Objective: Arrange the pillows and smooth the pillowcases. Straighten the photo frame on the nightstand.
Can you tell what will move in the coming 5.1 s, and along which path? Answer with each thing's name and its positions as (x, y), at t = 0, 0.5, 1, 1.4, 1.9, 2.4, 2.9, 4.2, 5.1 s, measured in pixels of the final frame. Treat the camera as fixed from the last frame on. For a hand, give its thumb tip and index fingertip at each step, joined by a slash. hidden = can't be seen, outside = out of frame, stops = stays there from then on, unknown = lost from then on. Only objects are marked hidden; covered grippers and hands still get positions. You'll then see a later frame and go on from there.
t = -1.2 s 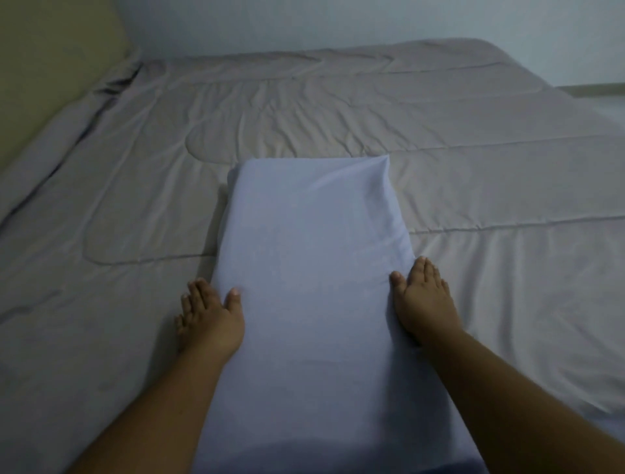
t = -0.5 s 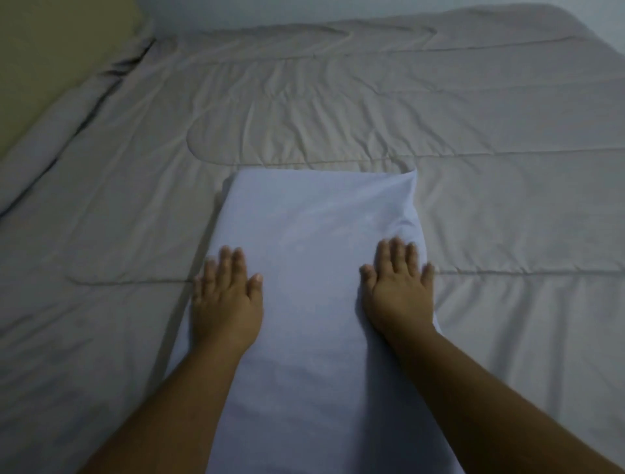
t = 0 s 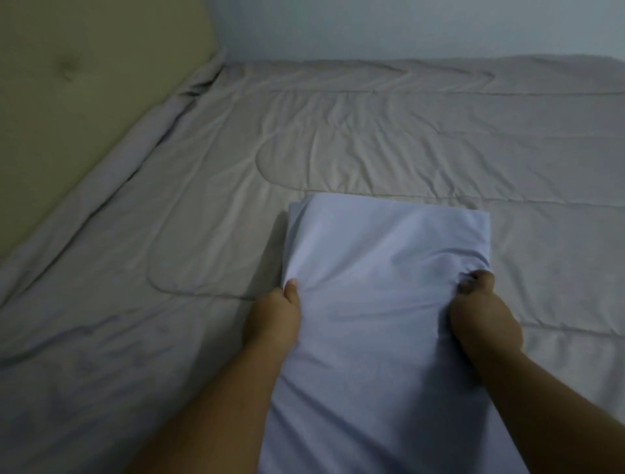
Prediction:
lavender pillow: (381, 347) (171, 278) (32, 239) (11, 232) outside outside outside hidden hidden
left hand: (289, 275)/(277, 300) (56, 167)/(51, 188) outside outside outside outside unknown
right hand: (468, 285)/(471, 279) (225, 215)/(234, 214) (103, 211)/(129, 210) (107, 227)/(122, 233) (45, 242)/(87, 233) outside outside outside outside

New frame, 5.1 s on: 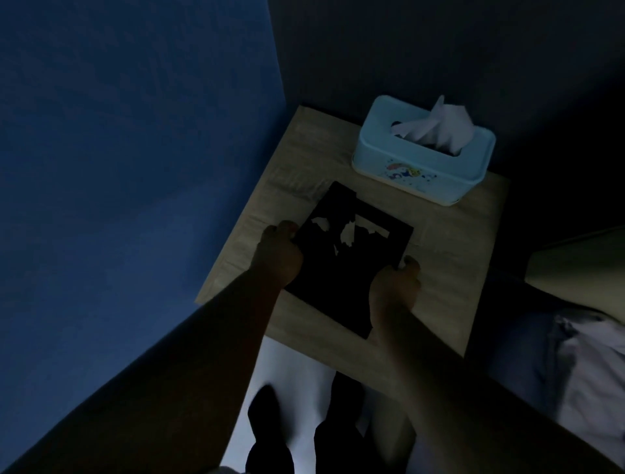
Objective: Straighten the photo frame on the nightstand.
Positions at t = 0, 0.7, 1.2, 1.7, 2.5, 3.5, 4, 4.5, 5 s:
photo frame with black back: (346, 256) (342, 233) (324, 239) (321, 244) (325, 237) (373, 220) (386, 225) (374, 237) (369, 240)
left hand: (291, 242)/(295, 225) (305, 219)/(298, 208) (287, 212)/(287, 198) (283, 208)/(284, 195) (297, 199)/(275, 164) (315, 168)/(327, 143) (342, 165)/(349, 141) (315, 178)/(327, 166) (302, 187)/(320, 196)

